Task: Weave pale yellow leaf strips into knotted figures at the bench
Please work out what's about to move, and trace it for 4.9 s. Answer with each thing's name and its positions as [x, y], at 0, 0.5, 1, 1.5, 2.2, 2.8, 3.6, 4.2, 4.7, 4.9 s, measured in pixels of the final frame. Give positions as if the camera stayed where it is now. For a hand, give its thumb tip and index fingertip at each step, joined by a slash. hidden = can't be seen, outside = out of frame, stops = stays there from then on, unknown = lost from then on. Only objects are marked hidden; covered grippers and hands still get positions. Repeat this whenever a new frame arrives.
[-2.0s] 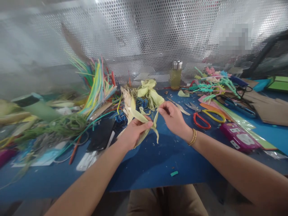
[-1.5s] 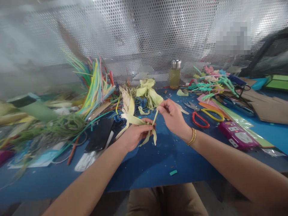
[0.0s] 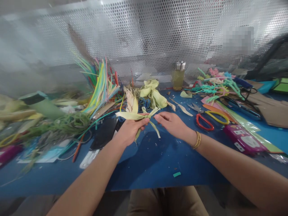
pale yellow knotted leaf strips: [148, 118] [151, 129] [159, 130] [154, 125] [152, 125] [152, 124] [155, 125] [164, 109] [159, 113] [158, 114]
left hand: [151, 120]/[149, 115] [162, 134]/[156, 136] [165, 135]/[164, 139] [156, 122]/[155, 126] [155, 124]/[151, 125] [154, 122]/[153, 123] [160, 126]/[154, 128] [145, 109]/[148, 115] [161, 117]/[160, 117] [161, 117]/[159, 117]
right hand: [155, 118]/[159, 126] [150, 127]/[150, 125] [155, 115]/[161, 119] [157, 123]/[160, 127] [159, 123]/[162, 125] [160, 124]/[154, 122] [159, 121]/[158, 123] [165, 104]/[167, 107] [160, 111]/[162, 111] [159, 113]/[160, 113]

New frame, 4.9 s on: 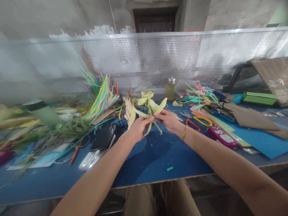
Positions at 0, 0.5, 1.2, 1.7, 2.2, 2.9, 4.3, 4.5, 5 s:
pale yellow knotted leaf strips: [153, 116] [154, 119] [152, 122] [155, 121] [156, 123] [155, 123] [152, 122] [151, 121] [152, 118]
left hand: [156, 119]/[154, 120] [153, 121]/[153, 123] [157, 127]/[156, 125] [155, 121]/[155, 121] [157, 125]/[154, 125] [156, 123]/[154, 123] [154, 120]/[151, 121] [154, 121]/[151, 123] [152, 120]/[151, 114]
right hand: [154, 115]/[155, 117] [154, 114]/[156, 114] [153, 120]/[152, 117] [154, 116]/[158, 118] [156, 117]/[158, 118] [154, 117]/[155, 118] [155, 123]/[155, 125] [156, 123]/[157, 125] [156, 121]/[155, 120]

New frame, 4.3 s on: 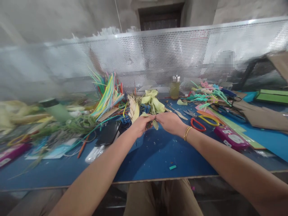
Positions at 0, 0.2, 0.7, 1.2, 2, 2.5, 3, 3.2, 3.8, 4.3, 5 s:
pale yellow knotted leaf strips: [155, 119] [154, 118] [156, 116] [153, 115] [155, 116] [154, 113] [153, 114] [153, 114] [157, 114] stops
left hand: [157, 117]/[154, 119] [157, 119]/[154, 120] [155, 117]/[154, 112] [155, 117]/[154, 114] [158, 120]/[158, 115] [154, 113]/[154, 113] [153, 113]/[153, 113] [155, 115]/[151, 109] [156, 117]/[154, 115] [158, 118]/[158, 117] [157, 116]/[156, 117]
right hand: [158, 120]/[158, 122] [159, 120]/[160, 123] [159, 118]/[158, 118] [159, 117]/[157, 118] [160, 117]/[159, 118] [159, 117]/[159, 117] [159, 118]/[158, 119] [160, 117]/[159, 118] [160, 111]/[156, 119] [157, 114]/[161, 115] [155, 115]/[156, 116]

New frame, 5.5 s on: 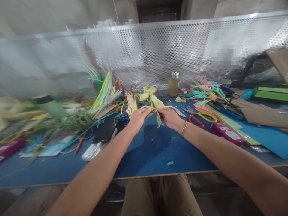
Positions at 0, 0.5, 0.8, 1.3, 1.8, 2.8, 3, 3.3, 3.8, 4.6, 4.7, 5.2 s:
left hand: [153, 109]/[154, 111] [153, 113]/[151, 112] [158, 114]/[157, 118] [156, 113]/[156, 118] [156, 113]/[156, 115] [156, 117]/[155, 116] [157, 116]/[157, 119] [158, 118]/[156, 120] [158, 115]/[155, 114] [156, 113]/[154, 114] [156, 113]/[153, 114] [156, 111]/[151, 114]
right hand: [155, 108]/[157, 112] [152, 113]/[156, 116] [154, 110]/[159, 113] [154, 110]/[160, 114] [154, 110]/[161, 115] [157, 108]/[159, 111] [157, 107]/[159, 111] [157, 108]/[159, 111] [156, 108]/[159, 113] [155, 114]/[157, 116] stops

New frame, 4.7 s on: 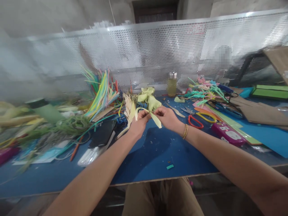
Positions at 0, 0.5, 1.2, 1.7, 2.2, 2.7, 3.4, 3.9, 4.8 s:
pale yellow knotted leaf strips: [151, 115] [149, 113] [153, 113] [152, 114] [154, 116] [154, 116] [153, 118] [153, 118] [156, 118]
left hand: [154, 114]/[151, 116] [153, 113]/[149, 116] [157, 117]/[151, 115] [154, 115]/[151, 116] [157, 118]/[154, 117] [156, 116]/[157, 119] [156, 119]/[151, 120] [158, 119]/[154, 120] [161, 119]/[157, 120]
right hand: [153, 116]/[155, 118] [153, 117]/[155, 119] [154, 110]/[156, 112] [153, 111]/[157, 116] [154, 112]/[160, 119] [152, 112]/[160, 117] [153, 110]/[160, 116] [153, 109]/[161, 116] [153, 109]/[165, 115]

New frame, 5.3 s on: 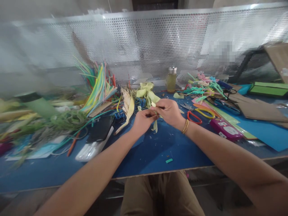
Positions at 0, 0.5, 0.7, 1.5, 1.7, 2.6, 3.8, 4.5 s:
pale yellow knotted leaf strips: [155, 116] [155, 117] [153, 110] [151, 112] [152, 110] [152, 114] [151, 117] [146, 111]
left hand: [160, 116]/[157, 118] [159, 115]/[155, 116] [158, 114]/[153, 111] [149, 105]/[152, 113] [153, 110]/[151, 112] [156, 115]/[153, 117] [155, 117]/[150, 117] [148, 106]/[149, 108]
right hand: [152, 107]/[161, 114] [151, 108]/[155, 111] [156, 113]/[154, 105] [157, 107]/[155, 112] [156, 108]/[156, 111] [152, 111]/[156, 117] [155, 115]/[157, 119] [151, 115]/[149, 110]

